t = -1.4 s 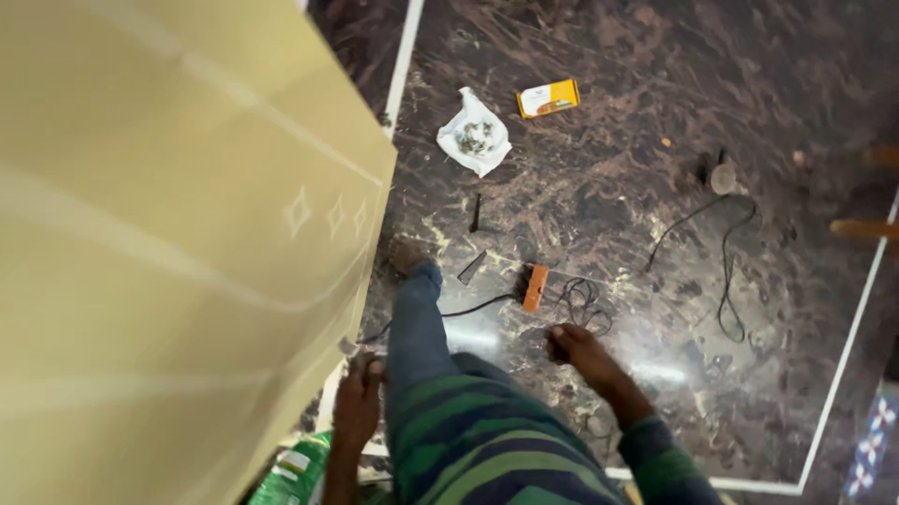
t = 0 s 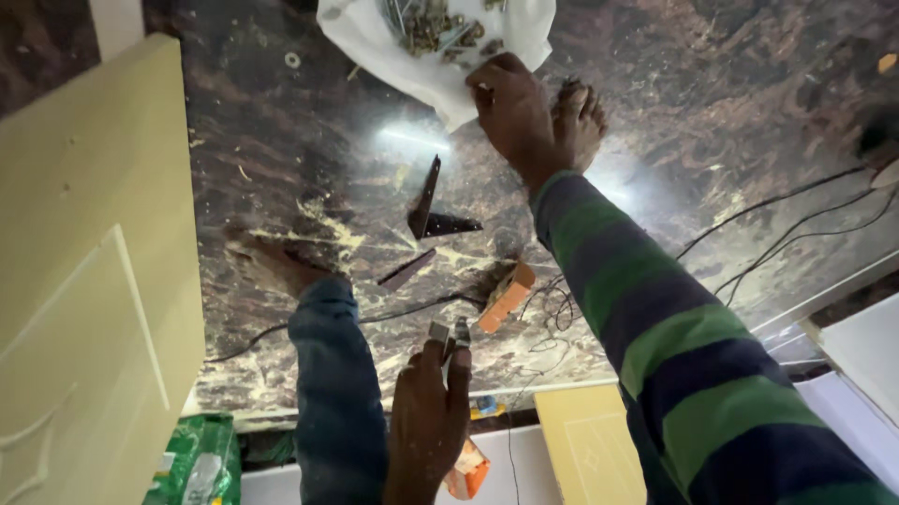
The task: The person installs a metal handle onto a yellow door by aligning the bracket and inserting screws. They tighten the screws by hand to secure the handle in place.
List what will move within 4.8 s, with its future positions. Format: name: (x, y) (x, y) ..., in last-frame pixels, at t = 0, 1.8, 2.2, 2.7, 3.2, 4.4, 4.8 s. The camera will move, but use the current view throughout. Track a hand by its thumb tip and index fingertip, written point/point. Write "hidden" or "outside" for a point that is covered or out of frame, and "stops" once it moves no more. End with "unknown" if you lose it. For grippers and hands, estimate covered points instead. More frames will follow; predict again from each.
pair of metal door handles: (449, 338) (441, 330) (439, 330) (437, 327) (430, 328) hidden hidden
left hand: (462, 358)/(451, 352) (457, 344)/(439, 336) (455, 347)/(436, 336) (453, 344)/(442, 343) (446, 340)/(446, 342) unknown
right hand: (440, 52)/(435, 37) outside (448, 31)/(454, 25) (419, 36)/(436, 35) unknown

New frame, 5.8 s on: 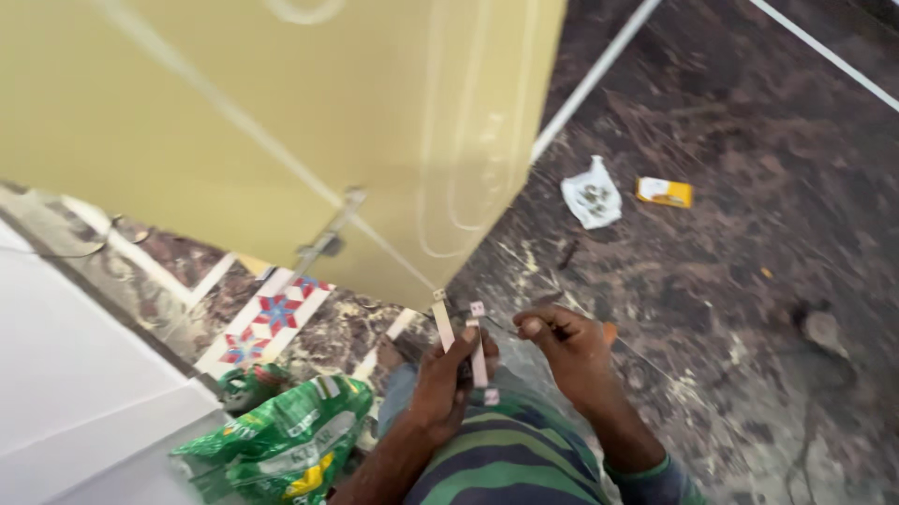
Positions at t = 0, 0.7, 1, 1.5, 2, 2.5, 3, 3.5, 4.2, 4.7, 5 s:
pair of metal door handles: (462, 342) (313, 306) (312, 266) (279, 239) (283, 212) (283, 206) (288, 207) (295, 206) (299, 205) (304, 223) (322, 236)
brass screws: (507, 330) (385, 305) (351, 240) (299, 207) (300, 176) (299, 171) (297, 169) (287, 169) (296, 176) (307, 191) (311, 192)
left hand: (469, 332)/(486, 345) (342, 316)/(353, 306) (351, 271)/(350, 259) (325, 230)/(323, 216) (312, 199)/(306, 185) (309, 196)/(305, 183) (312, 196)/(312, 187) (313, 197)/(316, 190) (318, 208)/(315, 201) (330, 222)/(314, 231) (328, 239)/(310, 217)
right hand: (528, 324)/(520, 322) (397, 300)/(392, 280) (369, 249)/(364, 237) (310, 211)/(305, 198) (311, 185)/(309, 172) (309, 182)/(307, 172) (303, 182)/(310, 174) (299, 171)/(294, 153) (297, 176)/(308, 170) (310, 186)/(329, 198) (349, 181)/(361, 219)

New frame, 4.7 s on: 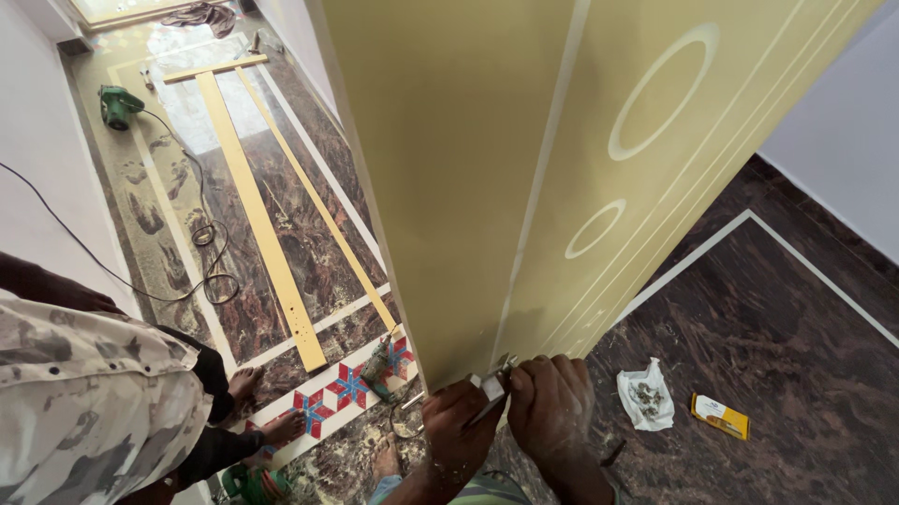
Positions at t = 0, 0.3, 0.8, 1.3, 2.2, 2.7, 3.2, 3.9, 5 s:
pair of metal door handles: (489, 393) (495, 407) (494, 410) (494, 404) (509, 438) (515, 434) (486, 402) (501, 416) outside
brass screws: (507, 370) (512, 373) (519, 378) (518, 380) (522, 406) (525, 400) (529, 395) (530, 392) outside
left hand: (503, 396)/(492, 401) (498, 411)/(500, 392) (493, 414)/(490, 409) (501, 413)/(491, 407) (517, 424)/(505, 426) (525, 437)/(513, 427) (510, 416)/(498, 409) (525, 425)/(512, 425) outside/(675, 504)
right hand: (515, 369)/(520, 381) (531, 367)/(526, 400) (517, 381)/(524, 362) (523, 385)/(529, 374) (540, 396)/(534, 439) (545, 396)/(537, 408) (541, 401)/(541, 374) (540, 404)/(546, 388) outside/(682, 500)

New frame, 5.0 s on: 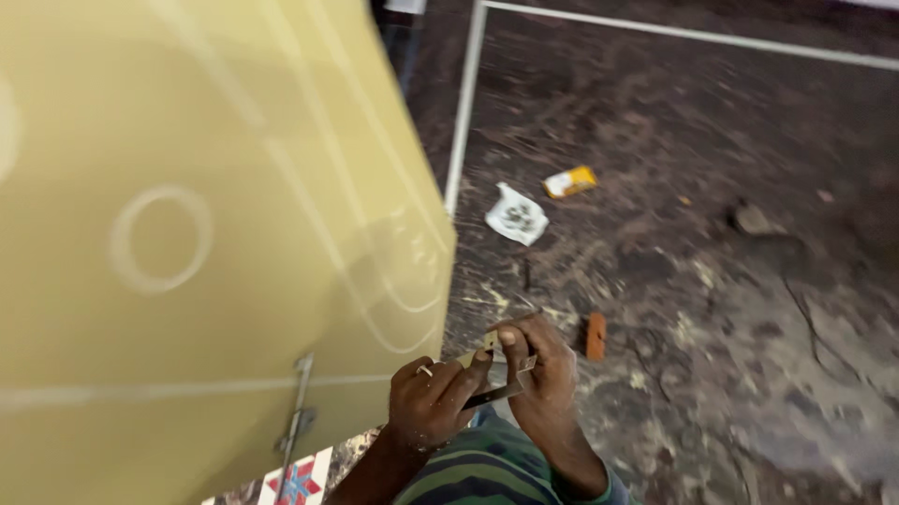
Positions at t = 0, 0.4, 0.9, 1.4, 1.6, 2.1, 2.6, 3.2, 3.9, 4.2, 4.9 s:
pair of metal door handles: (494, 373) (579, 372) (686, 365) (729, 397) (732, 415) (763, 428) (820, 443) outside outside outside outside
brass screws: (541, 366) (610, 359) (709, 380) (771, 410) hidden hidden hidden hidden hidden hidden outside
left hand: (483, 373)/(484, 346) (594, 378)/(577, 379) (695, 392)/(689, 391) (736, 418)/(722, 414) (735, 425)/(717, 416) (745, 420)/(761, 413) (798, 424)/(823, 430) (809, 504)/outside outside outside outside
right hand: (503, 327)/(498, 328) (615, 363)/(612, 352) (720, 393)/(720, 390) (772, 419)/(778, 422) (779, 426)/(784, 431) (800, 438)/(752, 445) (865, 452)/(820, 464) outside outside outside outside

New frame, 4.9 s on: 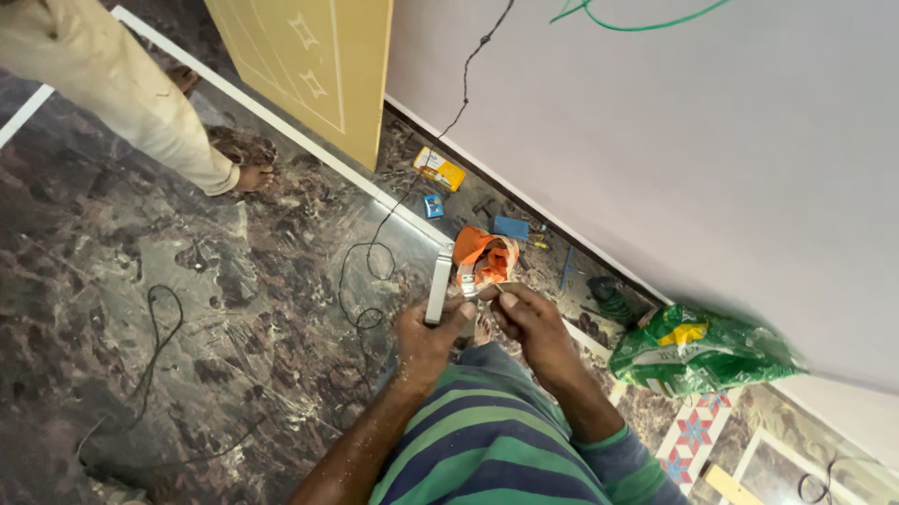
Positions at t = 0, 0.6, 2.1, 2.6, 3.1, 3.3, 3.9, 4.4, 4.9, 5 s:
pair of metal door handles: (448, 288) (413, 406) outside hidden hidden hidden outside stops
brass screws: (497, 288) (483, 372) outside hidden hidden hidden hidden hidden hidden hidden
left hand: (468, 310)/(467, 310) (385, 397)/(411, 403) outside outside outside outside outside outside stops
right hand: (504, 299)/(484, 299) (484, 343)/(462, 366) outside outside unknown

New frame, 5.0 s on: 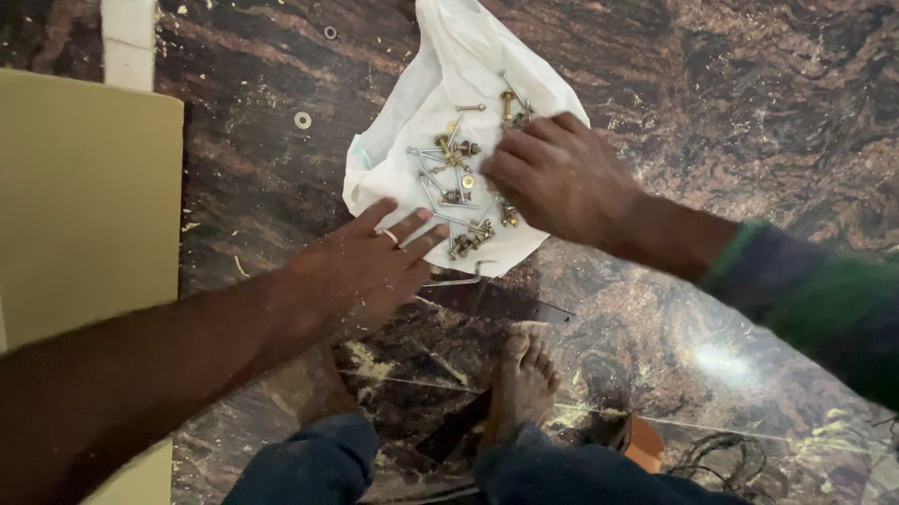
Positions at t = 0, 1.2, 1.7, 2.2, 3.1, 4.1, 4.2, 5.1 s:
pair of metal door handles: (452, 279) (380, 98) (416, 106) (400, 412) hidden hidden hidden hidden
brass screws: hidden hidden (472, 168) (602, 260) hidden hidden hidden hidden
left hand: (401, 291)/(417, 264) (381, 119)/(394, 148) (409, 127)/(392, 55) unknown
right hand: (481, 188)/(477, 162) (435, 181)/(430, 168) (466, 183)/(488, 175) (598, 262)/(562, 266) unknown

